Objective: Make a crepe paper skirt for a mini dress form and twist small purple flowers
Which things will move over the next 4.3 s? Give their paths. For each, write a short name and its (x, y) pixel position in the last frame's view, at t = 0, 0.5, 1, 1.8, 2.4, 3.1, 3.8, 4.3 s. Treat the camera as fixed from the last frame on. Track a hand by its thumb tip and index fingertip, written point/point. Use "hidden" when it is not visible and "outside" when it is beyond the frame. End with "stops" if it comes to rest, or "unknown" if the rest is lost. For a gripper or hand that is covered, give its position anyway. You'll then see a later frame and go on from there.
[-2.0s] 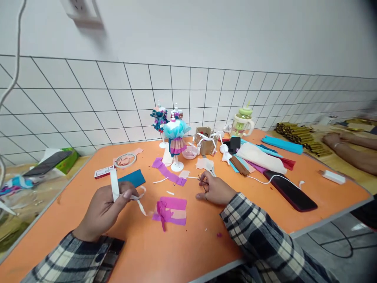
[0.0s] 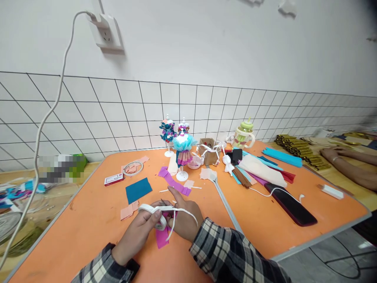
large white double-sided tape roll: (153, 216) (153, 217) (151, 217) (161, 224) (143, 215) (145, 213) (143, 212) (105, 220)
small metal scissors: (167, 207) (168, 207) (172, 209) (175, 218) (184, 202) (180, 210) (179, 208) (194, 196)
left hand: (164, 211)/(172, 218) (170, 215)/(177, 213) (175, 211)/(179, 219) (168, 206)/(179, 209) (142, 213)/(150, 222) (168, 219)/(159, 230) (165, 209)/(160, 223) (121, 238)/(116, 238)
right hand: (170, 218)/(169, 190) (172, 219)/(171, 194) (176, 209)/(175, 203) (161, 235)/(164, 223) (167, 213)/(171, 207) (165, 226)/(167, 224) (165, 228)/(172, 231) (184, 199)/(179, 199)

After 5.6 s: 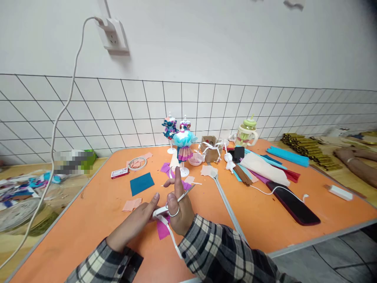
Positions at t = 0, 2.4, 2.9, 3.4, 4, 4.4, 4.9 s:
large white double-sided tape roll: (160, 212) hidden (100, 224) stops
small metal scissors: (180, 200) (200, 185) (194, 190) (201, 186) (200, 192) (197, 199) (205, 194)
purple, peach and magenta striped crepe skirt panel: (176, 213) (176, 213) (153, 196) (187, 212) (180, 204) (180, 204) (185, 205)
magenta crepe paper scrap: (163, 229) (163, 229) (138, 194) (178, 199) (173, 197) (152, 184) (149, 183)
short white strip of double-sided tape: hidden (178, 182) (182, 191) (186, 189) (186, 188) (180, 193) (191, 197)
right hand: (171, 193)/(177, 167) (194, 181)/(180, 181) (184, 188)/(182, 183) (191, 187)/(187, 178) (195, 192)/(188, 182) (188, 201)/(184, 188) (196, 197)/(193, 189)

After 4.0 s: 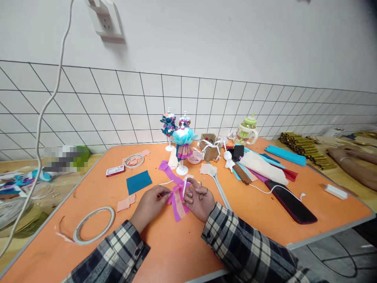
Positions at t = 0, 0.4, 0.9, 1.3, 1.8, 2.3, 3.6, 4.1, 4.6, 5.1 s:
small metal scissors: (200, 191) (197, 198) (207, 194) (201, 201) (187, 190) (182, 191) (183, 190) (183, 189) (179, 194) (195, 182)
purple, peach and magenta striped crepe skirt panel: (180, 204) (180, 204) (183, 204) (180, 220) (177, 226) stops
magenta crepe paper scrap: (172, 197) (150, 182) stops
short white strip of double-sided tape: (185, 187) (179, 192) (191, 197) (187, 210) (178, 207) (171, 202) (174, 201) (173, 197) (169, 203) (168, 195)
left hand: (169, 194)/(171, 196) (143, 187)/(149, 178) (172, 221)/(184, 219) (163, 208)/(172, 206) (165, 213)/(171, 206) (169, 201)/(170, 205) (172, 201)/(165, 178) (169, 201)/(163, 183) (167, 202)/(162, 183) (160, 195)/(160, 198)
right hand: (195, 192)/(187, 181) (188, 201)/(183, 187) (197, 197)/(193, 189) (184, 210)/(187, 200) (178, 210)/(179, 198) (170, 206)/(172, 195) (176, 198)/(177, 188) (177, 204)/(176, 193) (172, 204)/(174, 196) (199, 185)/(194, 183)

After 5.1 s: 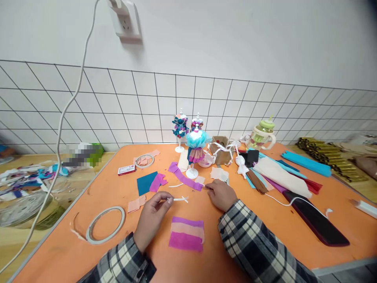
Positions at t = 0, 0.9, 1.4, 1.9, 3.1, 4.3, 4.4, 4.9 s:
small metal scissors: (206, 186) (214, 188) stops
short white strip of double-sided tape: (179, 200) (179, 219) (178, 219) (180, 218) (182, 217) (186, 221) stops
left hand: (172, 199)/(172, 201) (170, 228)/(176, 230) (177, 249)/(184, 239) (172, 239)/(181, 221) (175, 233)/(179, 221) stops
right hand: (211, 190)/(205, 188) (182, 217)/(184, 222) (182, 217)/(182, 221) (182, 216)/(181, 220) (189, 215)/(187, 216) (199, 223)/(197, 222) (199, 223)/(197, 222) (202, 218)/(206, 220)

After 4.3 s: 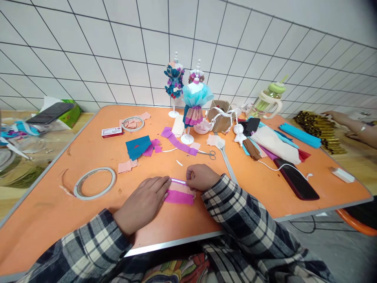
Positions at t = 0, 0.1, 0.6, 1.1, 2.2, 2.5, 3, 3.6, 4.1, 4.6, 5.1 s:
purple, peach and magenta striped crepe skirt panel: (181, 192) (181, 192) (181, 191) (180, 191) (182, 183) (185, 186) (185, 184) (183, 180) (183, 173) (178, 172) (184, 180)
short white strip of double-sided tape: (178, 182) (179, 182) (181, 181) (178, 182) (179, 171) (177, 174) (178, 173) (177, 169) (177, 173) (177, 171) (176, 174)
left hand: (168, 193)/(172, 183) (168, 193)/(173, 183) (167, 194)/(172, 183) (163, 188)/(168, 175) (176, 170)/(179, 178) (177, 177)/(181, 176) (178, 175)/(178, 180) (176, 172)/(177, 177) (176, 176)/(178, 179) (175, 178)/(176, 183) (177, 177)/(176, 182)
right hand: (191, 183)/(189, 183) (191, 183)/(189, 183) (194, 180)/(198, 181) (190, 183)/(193, 181) (180, 165)/(182, 168) (180, 169)/(179, 163) (181, 171)/(180, 171) (180, 170)/(180, 171) (179, 173)/(178, 174) (179, 177)/(181, 179) (179, 172)/(176, 172)

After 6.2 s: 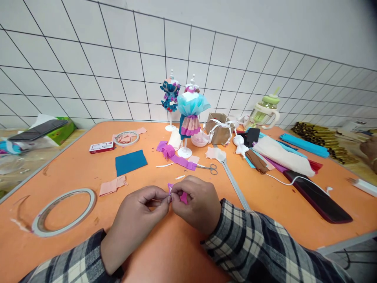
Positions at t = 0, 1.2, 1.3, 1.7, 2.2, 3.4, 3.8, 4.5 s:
purple, peach and magenta striped crepe skirt panel: (181, 196) (170, 204) (168, 201) (159, 189) (167, 203) (165, 210) (166, 208) (173, 211)
short white strip of double-sided tape: (171, 189) (183, 175) (187, 171) (209, 161) hidden hidden hidden hidden
left hand: (170, 200)/(172, 204) (152, 193)/(148, 197) (149, 191)/(144, 194) (139, 183)/(142, 176) (154, 186)/(151, 188) (176, 199)/(174, 202) (169, 196)/(169, 195) (173, 193)/(173, 197)
right hand: (175, 195)/(172, 198) (192, 168)/(192, 171) (196, 166)/(198, 167) (214, 155)/(212, 157) (198, 163)/(185, 168) (180, 191)/(176, 190) (184, 183)/(176, 184) (179, 192)/(179, 193)

